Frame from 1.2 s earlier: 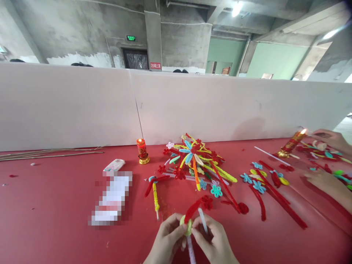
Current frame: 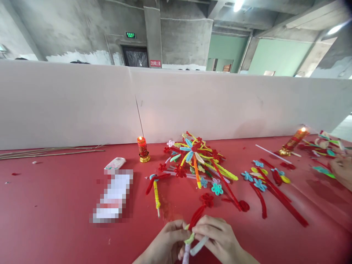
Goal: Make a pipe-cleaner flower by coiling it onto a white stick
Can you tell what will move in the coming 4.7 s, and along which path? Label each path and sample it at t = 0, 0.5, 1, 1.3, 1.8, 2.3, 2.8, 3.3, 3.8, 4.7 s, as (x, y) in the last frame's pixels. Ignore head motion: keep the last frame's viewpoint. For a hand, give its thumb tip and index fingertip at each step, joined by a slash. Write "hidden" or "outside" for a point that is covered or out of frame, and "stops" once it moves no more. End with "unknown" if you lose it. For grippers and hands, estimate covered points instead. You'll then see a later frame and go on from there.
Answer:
yellow-green coiled pipe-cleaner flower with red tip on a pale stick: (189, 238) (189, 243) (189, 241) (190, 242) (193, 229) (191, 219) (188, 216) (191, 219) (189, 226) (194, 221)
translucent white glue stick: (200, 245) (196, 252) (201, 254) (201, 252) (206, 250) (209, 243) (208, 217) (205, 218) (200, 223) (205, 212)
left hand: (193, 233)/(189, 234) (193, 239)/(189, 237) (192, 235)/(188, 236) (193, 237)/(189, 238) (196, 238)/(198, 244) (196, 232)/(193, 240) (193, 226)/(193, 235) (196, 231)/(198, 236) (188, 219)/(188, 229) (133, 183)/(123, 172)
right hand: (196, 234)/(192, 234) (198, 237)/(194, 241) (197, 239)/(193, 238) (200, 237)/(192, 236) (207, 228)/(197, 228) (209, 220)/(201, 217) (199, 216)/(201, 225) (196, 220)/(203, 233) (194, 224)/(197, 237) (197, 218)/(201, 228)

